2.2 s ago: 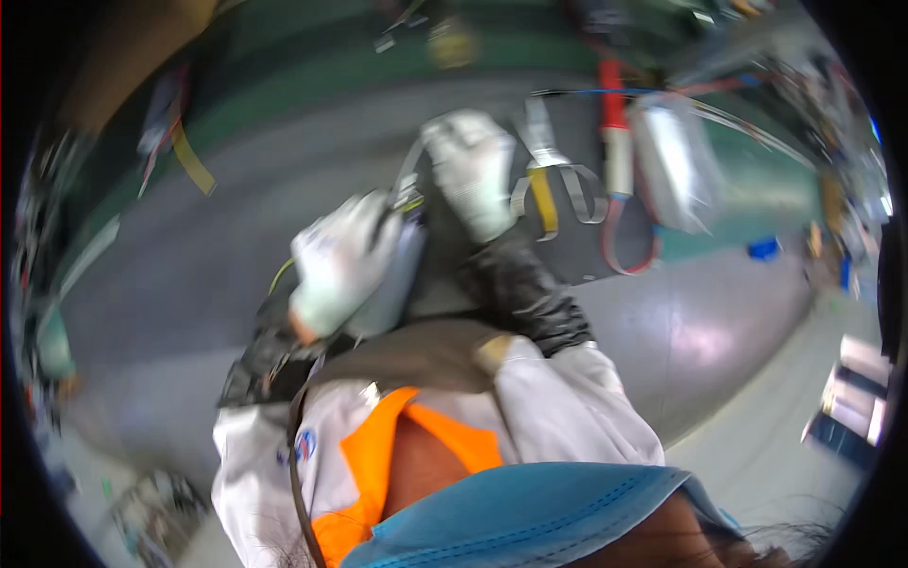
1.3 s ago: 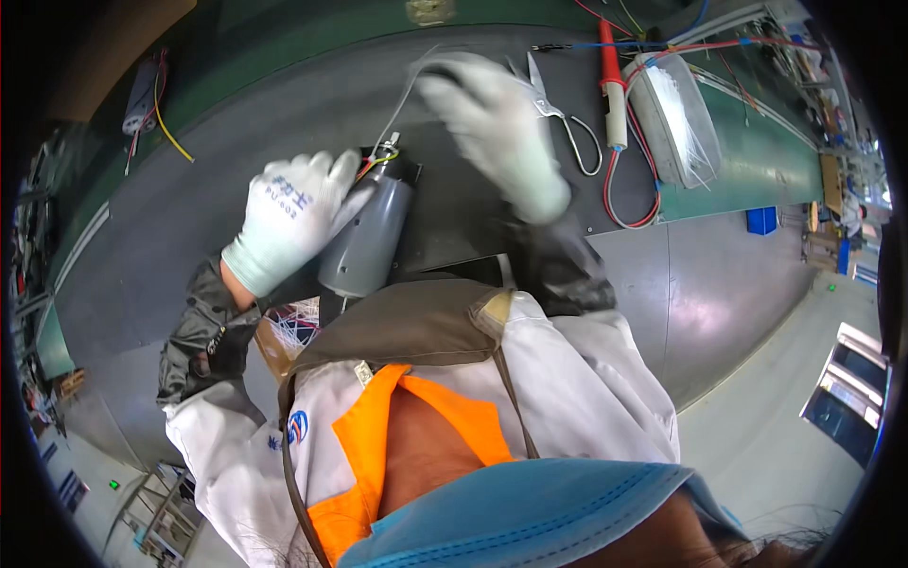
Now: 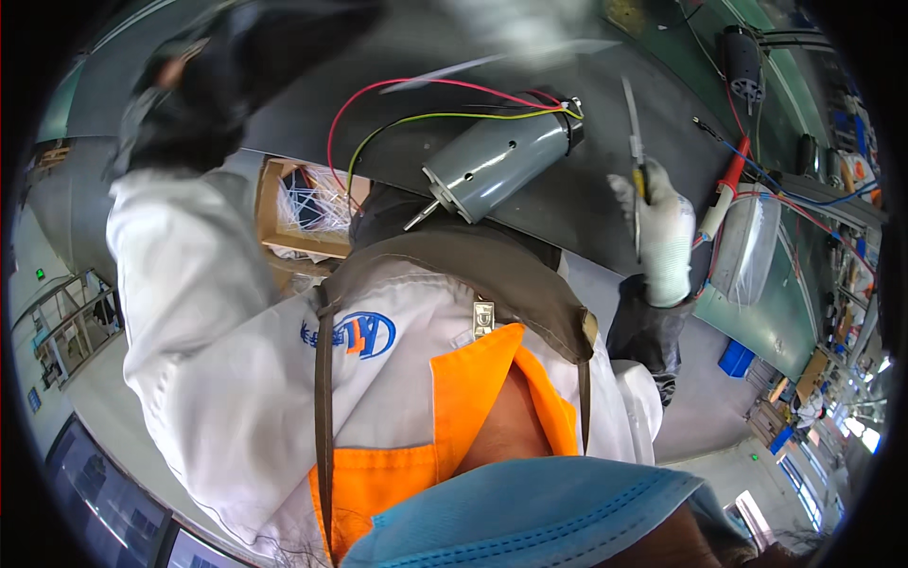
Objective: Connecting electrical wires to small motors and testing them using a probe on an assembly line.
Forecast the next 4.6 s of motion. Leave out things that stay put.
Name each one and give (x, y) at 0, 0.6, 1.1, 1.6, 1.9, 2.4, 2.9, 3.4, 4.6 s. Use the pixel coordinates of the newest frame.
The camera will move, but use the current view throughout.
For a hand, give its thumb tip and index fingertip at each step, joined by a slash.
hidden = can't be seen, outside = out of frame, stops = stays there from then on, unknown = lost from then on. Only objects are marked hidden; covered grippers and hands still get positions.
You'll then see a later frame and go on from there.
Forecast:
gray cylindrical motor with wires: (502, 160) (534, 20) outside stops
scissors with yellow handle: (638, 168) (679, 157) stops
red and white test probe: (725, 192) (725, 192) (725, 192) (725, 192) (725, 192) (725, 192) (729, 171) (632, 25) (715, 152)
blue test lead with alligator clip: (707, 129) (707, 129) (707, 129) (591, 152) (611, 116) (609, 112) (554, 72) (555, 78) (522, 94)
left hand: (524, 81)/(528, 73) (535, 3)/outside (505, 37)/(509, 44) (595, 42)/(595, 64) (600, 43)/(601, 58) (607, 54)/(613, 72) (525, 9)/(552, 22) (513, 16)/(544, 24) outside/(432, 5)
right hand: (619, 180)/(634, 161) (570, 31)/(554, 30) (768, 176)/(768, 166) (598, 164)/(580, 150) (628, 127)/(648, 84) (621, 105)/(641, 69) (711, 192)/(737, 189) (669, 74)/(671, 51) (604, 174)/(576, 132)

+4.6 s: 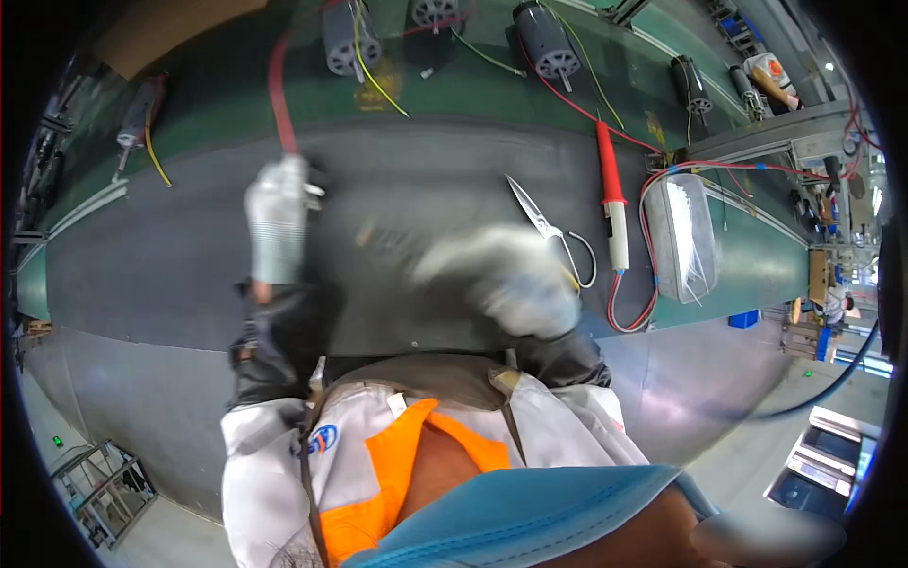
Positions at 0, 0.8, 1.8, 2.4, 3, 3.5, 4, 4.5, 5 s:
gray cylindrical motor with wires: (348, 38) (347, 25) (235, 64) stops
gray cylindrical motor with wires: (434, 11) (433, 11) (378, 252) (353, 252) (344, 269) (364, 296) (341, 313) (339, 312) (355, 319)
blue test lead with alligator clip: (397, 241) (625, 160) stops
white zip tie: hidden hidden hidden hidden hidden hidden (508, 265) (368, 250) (399, 218)
left hand: (301, 161)/(309, 170) (362, 93)/(364, 74) (372, 216)/(381, 172) (318, 171)/(334, 220) (314, 206)/(314, 238) (344, 224)/(334, 256) (328, 240)/(323, 237) (343, 226)/(341, 246) (370, 232)/(368, 219)
right hand: (458, 317)/(425, 288) (432, 19)/(452, 4) (406, 270)/(384, 211) (295, 378)/(286, 365) (587, 264)/(573, 248) (669, 192)/(675, 189) (586, 236)/(571, 210) (395, 279)/(378, 257) (417, 206)/(410, 186)

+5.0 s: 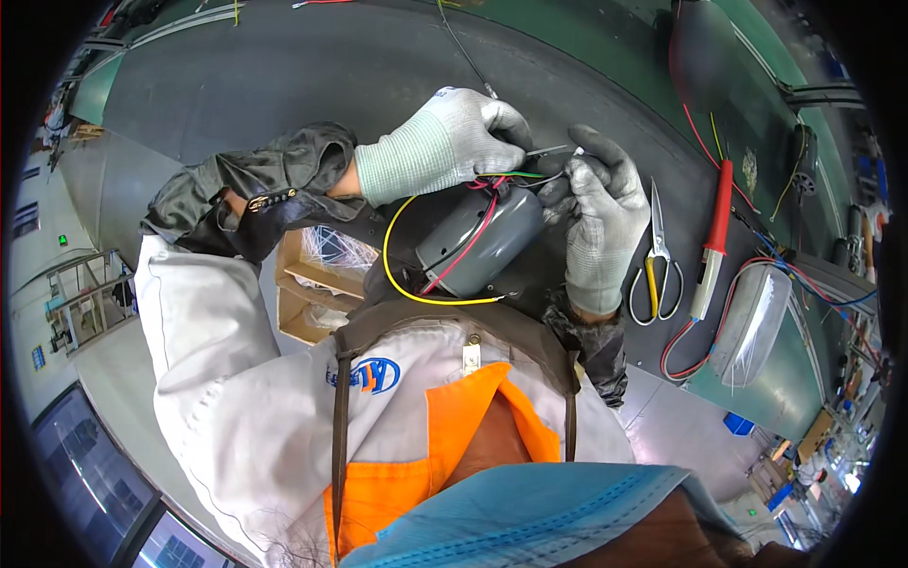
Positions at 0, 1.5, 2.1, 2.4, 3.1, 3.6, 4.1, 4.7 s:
gray cylindrical motor with wires: (482, 237) (483, 231) (489, 248) (487, 264) (501, 253) (488, 249) (489, 238) (489, 238)
scissors with yellow handle: (657, 253) (657, 253) (657, 253) (657, 253) (657, 253) (657, 253) (614, 310) (587, 257)
white zip tie: (550, 159) (586, 184) (559, 198) (555, 166) (591, 202) (602, 194) (595, 142) (599, 169)
left hand: (515, 158)/(514, 144) (517, 184)/(524, 173) (527, 207)/(533, 191) (533, 243)/(547, 226) (549, 219)/(565, 202) (541, 219)/(561, 178) (607, 150)/(598, 146) (645, 181)/(638, 133)
right hand: (580, 159)/(576, 136) (588, 203)/(605, 158) (585, 187)/(561, 169) (580, 111)/(548, 96) (636, 162)/(607, 139) (628, 166)/(633, 139) (605, 350)/(631, 322) (565, 279)/(599, 241)

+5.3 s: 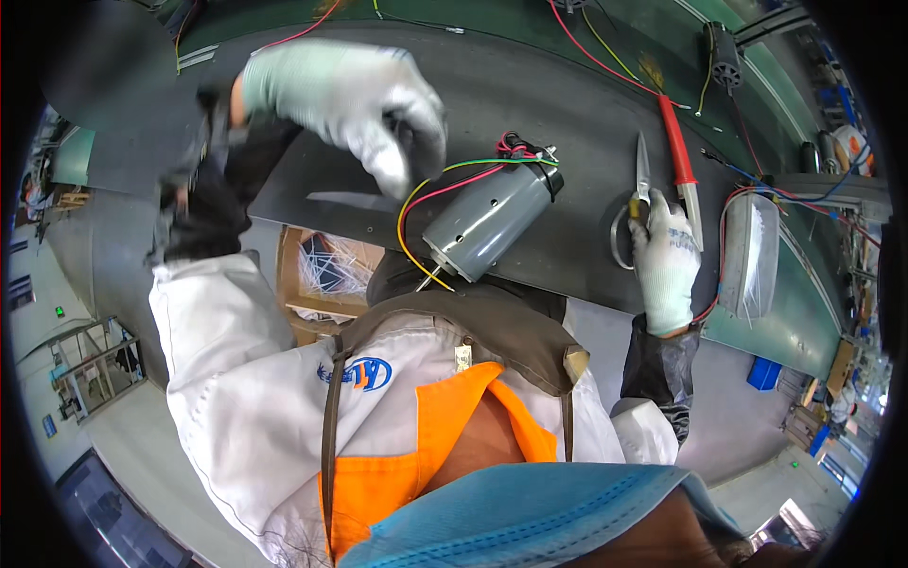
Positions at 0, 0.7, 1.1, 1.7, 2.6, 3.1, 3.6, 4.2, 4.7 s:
gray cylindrical motor with wires: (492, 217) (512, 5) (489, 11) stops
scissors with yellow handle: (641, 195) (666, 178) stops
red and white test probe: (682, 173) (682, 173) (682, 173) (682, 173) (682, 173) (682, 173) (612, 122) (523, 87) (709, 189)
blue test lead with alligator clip: (715, 158) (715, 158) (715, 158) (549, 147) (549, 81) (495, 53) (481, 16) (453, 1) (440, 28)
left hand: (425, 179)/(445, 144) outside/(466, 1) (437, 48)/(446, 55) (493, 46)/(513, 53) (514, 39)/(541, 49) (444, 10)/(466, 8) outside outside outside/(428, 2)
right hand: (632, 225)/(652, 200) (525, 50)/(527, 37) (755, 243)/(761, 241) (534, 146)/(519, 134) (546, 72)/(561, 42) (626, 133)/(649, 90) (633, 157)/(640, 121) (548, 105)/(551, 88) (635, 151)/(672, 93)

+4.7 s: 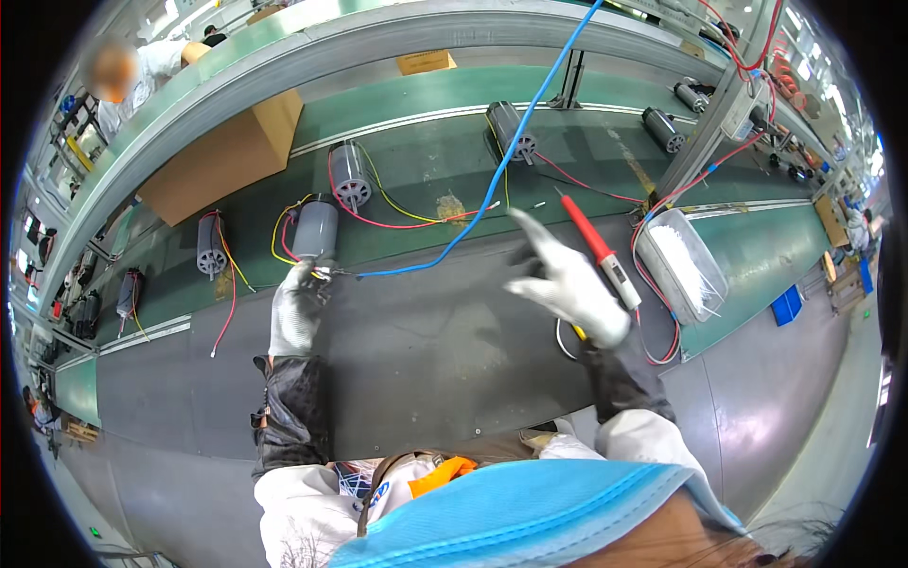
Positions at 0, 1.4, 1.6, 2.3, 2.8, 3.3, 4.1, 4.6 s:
gray cylindrical motor with wires: (315, 230) (285, 220) stops
gray cylindrical motor with wires: (349, 173) (325, 174) (337, 169) (400, 265) (443, 341) (439, 342) (456, 358) (460, 362)
blue test lead with alligator clip: (340, 273) (612, 216) stops
left hand: (303, 262)/(321, 256) (299, 246)/(276, 222) (304, 246)/(281, 222) (373, 273)/(367, 266) (397, 344)/(404, 343) (410, 293)/(396, 330) (421, 321)/(414, 329) (432, 323)/(420, 329)
right hand: (512, 287)/(510, 220) (333, 199)/(345, 184) (318, 197)/(339, 185) (452, 303)/(455, 252) (476, 304)/(454, 271) (342, 477)/(341, 471) (655, 233)/(660, 228) (678, 232)/(677, 232)

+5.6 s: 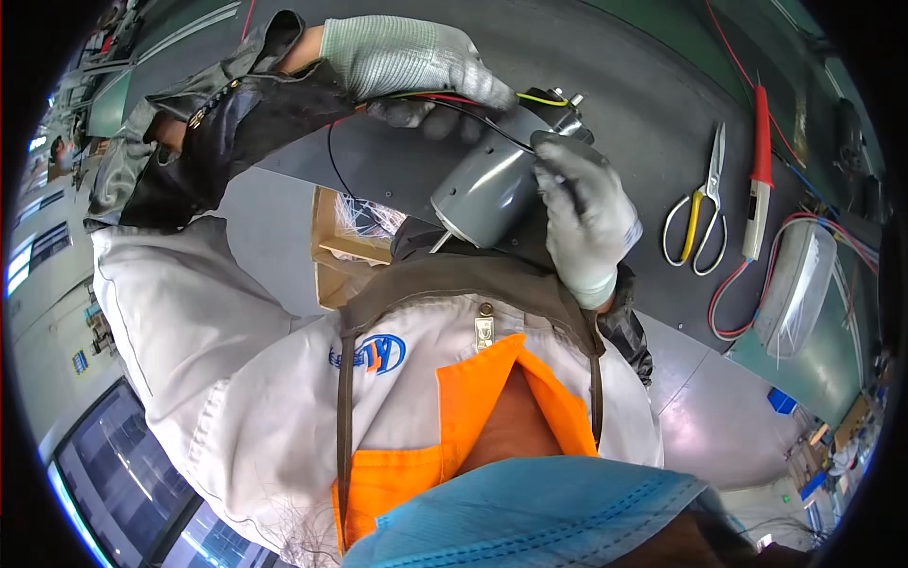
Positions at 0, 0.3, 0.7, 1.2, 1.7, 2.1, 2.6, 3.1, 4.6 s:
gray cylindrical motor with wires: (499, 177) (502, 168) (520, 164) (526, 176) (539, 178) (552, 190) (518, 178) (532, 173) (532, 173)
white zip tie: (556, 131) (524, 78) (590, 90) (599, 94) (610, 120) (646, 127) (621, 133) (653, 83) hidden
left hand: (511, 99)/(455, 131) (526, 63)/(507, 94) (568, 76)/(551, 77) (579, 91)/(574, 84) (582, 106)/(590, 78) (590, 149)/(604, 124) (555, 131)/(577, 119) (555, 120)/(582, 87) (457, 212)/(529, 106)
right hand: (539, 174)/(544, 150) (546, 151)/(535, 114) (616, 92)/(611, 55) (620, 90)/(609, 56) (648, 122)/(645, 114) (691, 121)/(687, 115) (667, 123)/(646, 123) (703, 150)/(711, 135) (626, 212)/(642, 193)

